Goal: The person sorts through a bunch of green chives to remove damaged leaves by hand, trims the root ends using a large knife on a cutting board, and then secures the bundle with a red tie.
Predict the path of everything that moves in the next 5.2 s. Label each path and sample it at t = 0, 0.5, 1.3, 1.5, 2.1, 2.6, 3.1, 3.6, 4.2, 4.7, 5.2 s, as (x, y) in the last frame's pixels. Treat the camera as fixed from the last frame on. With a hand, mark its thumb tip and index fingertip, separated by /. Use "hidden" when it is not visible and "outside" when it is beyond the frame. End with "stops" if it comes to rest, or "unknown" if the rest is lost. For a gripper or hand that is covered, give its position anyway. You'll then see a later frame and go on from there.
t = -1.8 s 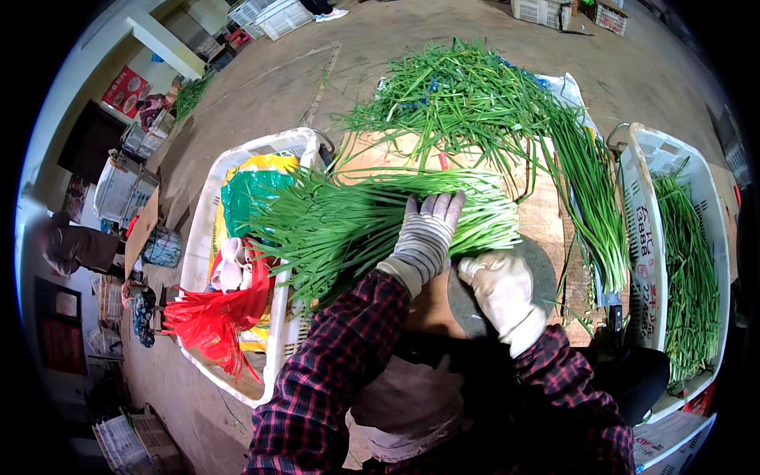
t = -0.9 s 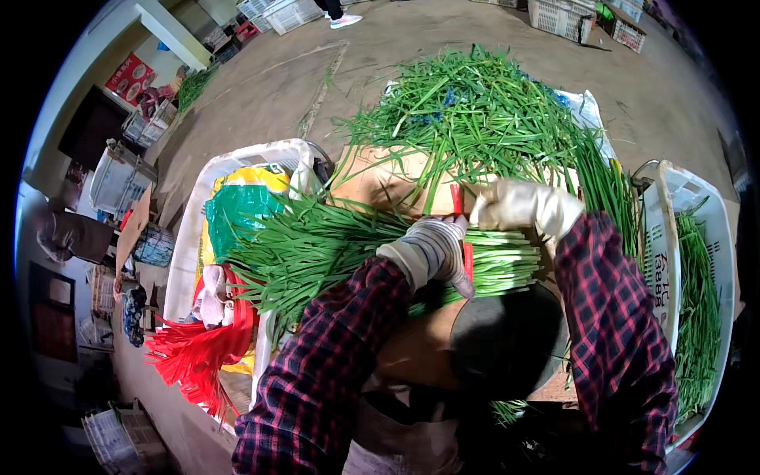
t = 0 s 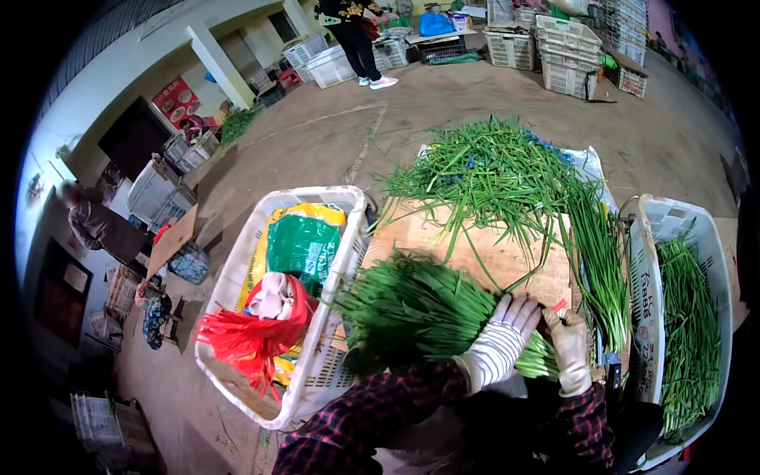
bunch of green chives: (442, 318) (449, 322) (456, 325) (458, 314) (451, 312) (453, 317) (448, 317) stops
red tie strip: (559, 308) (516, 340) (526, 312) (517, 296) (509, 313) (513, 339) stops
black-handled cleaver: (612, 360) (612, 360) (612, 360) (606, 356) (558, 437) (564, 345) (557, 340) (587, 316) stops
left hand: (521, 366)/(538, 307) (516, 336)/(522, 311) (505, 361)/(510, 316) (504, 347)/(505, 296) (504, 343)/(508, 296) (502, 352)/(514, 293) (501, 356)/(515, 294) (505, 356)/(517, 294) (506, 355)/(515, 293) (511, 356)/(525, 296) (494, 360)/(517, 298)
right hand: (546, 313)/(546, 316) (518, 346)/(521, 341) (596, 370)/(595, 367) (616, 372)/(625, 367) outside/(547, 469) (556, 372)/(564, 367) (563, 371)/(568, 363) (530, 347)/(533, 336) (544, 321)/(548, 322) (571, 426)/(580, 417) (516, 341)/(526, 343)

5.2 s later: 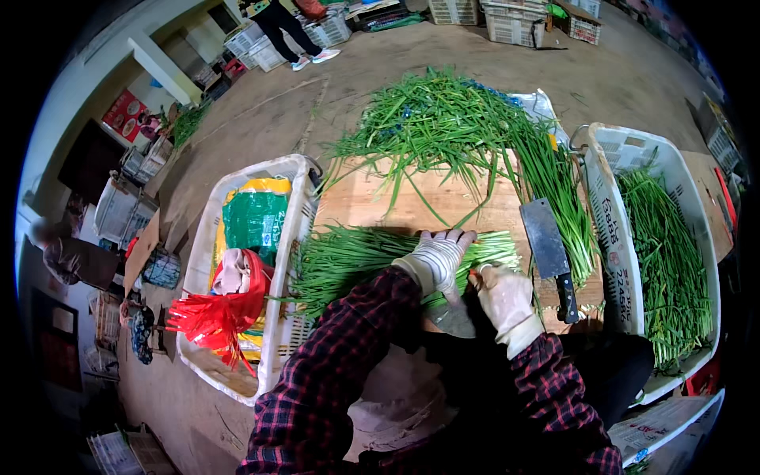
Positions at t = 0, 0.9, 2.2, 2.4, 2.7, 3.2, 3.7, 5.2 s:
bunch of green chives: (398, 261) (391, 275) (393, 274) (394, 271) (383, 263) (391, 265) (386, 281) (416, 267)
red tie strip: (471, 279) (468, 284) (472, 273) (468, 256) (467, 249) (472, 257) (469, 257) (481, 299)
left hand: (455, 300)/(469, 235) (469, 297)/(454, 246) (465, 292)/(467, 233) (466, 288)/(457, 239) (468, 258)/(463, 237) (468, 231)/(459, 227) (464, 261)/(463, 255) (480, 273)/(481, 268)
right hand: (474, 278)/(485, 279) (477, 241)/(481, 239) (474, 266)/(484, 265) (467, 248)/(476, 246) (467, 232)/(472, 230) (472, 233)/(477, 231) (472, 260)/(480, 260) (472, 253)/(467, 254)

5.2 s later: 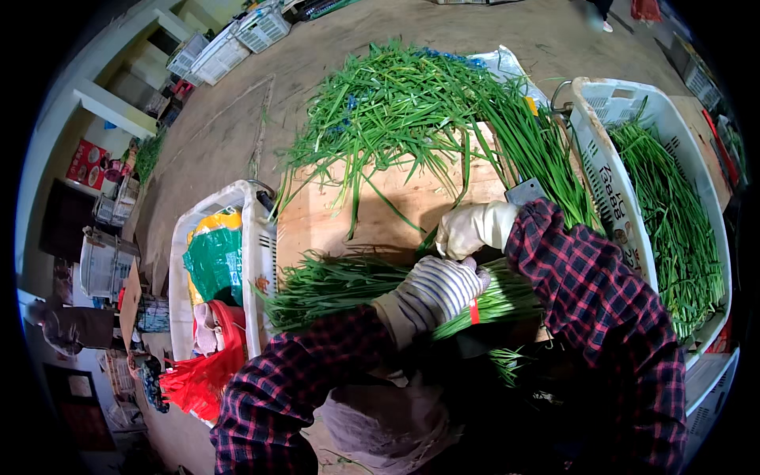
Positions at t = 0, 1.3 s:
bunch of green chives: (392, 291) (419, 253)
red tie strip: (474, 309) (431, 217)
left hand: (468, 284)/(468, 276) (409, 197)/(402, 187)
right hand: (456, 254)/(450, 255) (504, 398)/(503, 372)

